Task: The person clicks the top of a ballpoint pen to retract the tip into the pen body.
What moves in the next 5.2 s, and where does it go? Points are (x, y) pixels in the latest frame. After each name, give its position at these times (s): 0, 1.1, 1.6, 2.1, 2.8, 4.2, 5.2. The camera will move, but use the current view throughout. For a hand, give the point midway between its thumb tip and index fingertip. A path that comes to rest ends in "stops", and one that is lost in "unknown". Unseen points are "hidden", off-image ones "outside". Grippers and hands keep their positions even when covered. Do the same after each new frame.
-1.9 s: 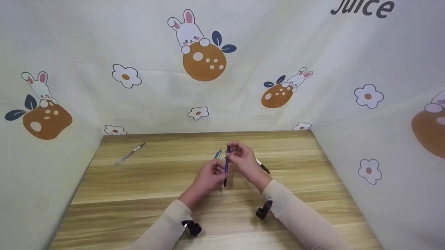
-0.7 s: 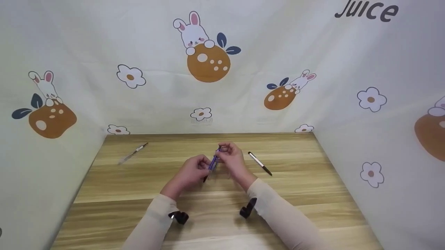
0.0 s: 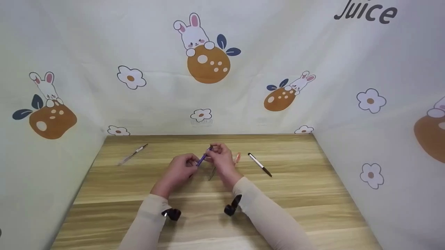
purple pen: (201, 160) (183, 158) (175, 155) (174, 154) (166, 153) (142, 152) (140, 157)
left hand: (195, 168) (177, 164) (170, 160) (168, 159) (158, 159) (135, 157) (134, 162)
right hand: (205, 150) (190, 150) (184, 147) (183, 147) (182, 151) (191, 165) (191, 169)

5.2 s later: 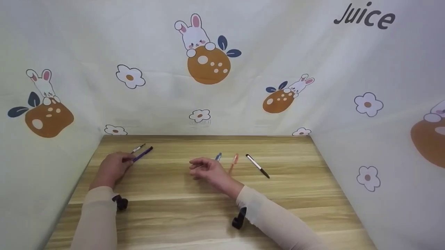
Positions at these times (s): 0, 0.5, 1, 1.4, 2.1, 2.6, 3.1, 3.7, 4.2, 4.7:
clear blue pen: (218, 157) (218, 157) (218, 157) (218, 157) (218, 157) (218, 157) (218, 157) (218, 157) (218, 157) (221, 168)
left hand: (131, 162) (132, 162) (139, 157) (156, 158) (181, 167) (192, 173) (199, 171) (205, 168) (211, 172) (211, 173)
right hand: (189, 170) (191, 169) (203, 168) (218, 169) (229, 172) (230, 173) (226, 164) (220, 153) stops

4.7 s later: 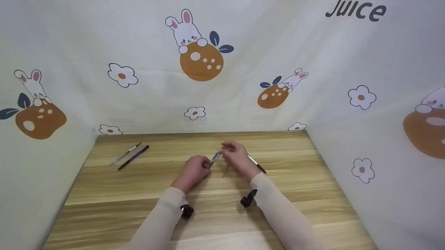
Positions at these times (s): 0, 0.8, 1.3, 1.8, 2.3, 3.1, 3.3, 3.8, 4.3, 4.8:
clear blue pen: (211, 163) (212, 159) (214, 158) (215, 158) (218, 159) (219, 161) (220, 162) (224, 164) stops
left hand: (208, 170) (207, 166) (210, 162) (210, 163) (214, 166) (215, 169) (217, 170) (222, 172) stops

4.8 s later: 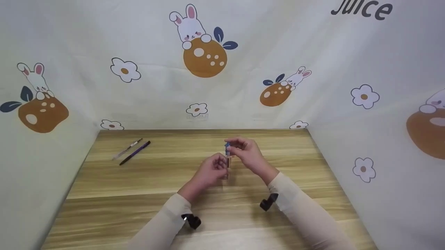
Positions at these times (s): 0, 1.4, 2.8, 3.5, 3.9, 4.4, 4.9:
clear blue pen: (227, 161) (222, 164) (188, 154) (177, 153) (174, 153) (168, 153) (159, 154)
left hand: (225, 170) (219, 171) (183, 160) (173, 157) (170, 158) (162, 158) (153, 159)
right hand: (223, 147) (222, 148) (193, 144) (184, 142) (181, 143) (181, 144) (182, 151)

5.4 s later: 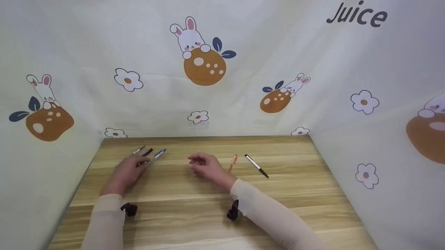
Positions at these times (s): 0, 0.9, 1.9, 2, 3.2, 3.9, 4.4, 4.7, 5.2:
left hand: (146, 165) (140, 165) (141, 168) (140, 167) (185, 166) (207, 171) (213, 170) (219, 170) (224, 169)
right hand: (186, 165) (191, 171) (192, 171) (193, 171) (228, 166) (240, 169) (239, 164) (239, 157) (238, 153)

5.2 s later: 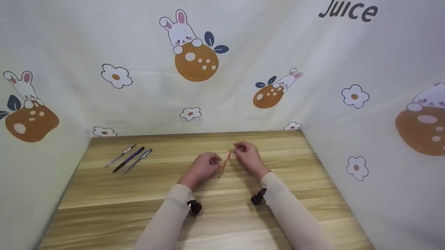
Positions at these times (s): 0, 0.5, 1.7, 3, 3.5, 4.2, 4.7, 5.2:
right hand: (231, 150) (232, 150) (236, 148) (232, 149) (230, 149) (222, 149) (217, 149) (215, 149)

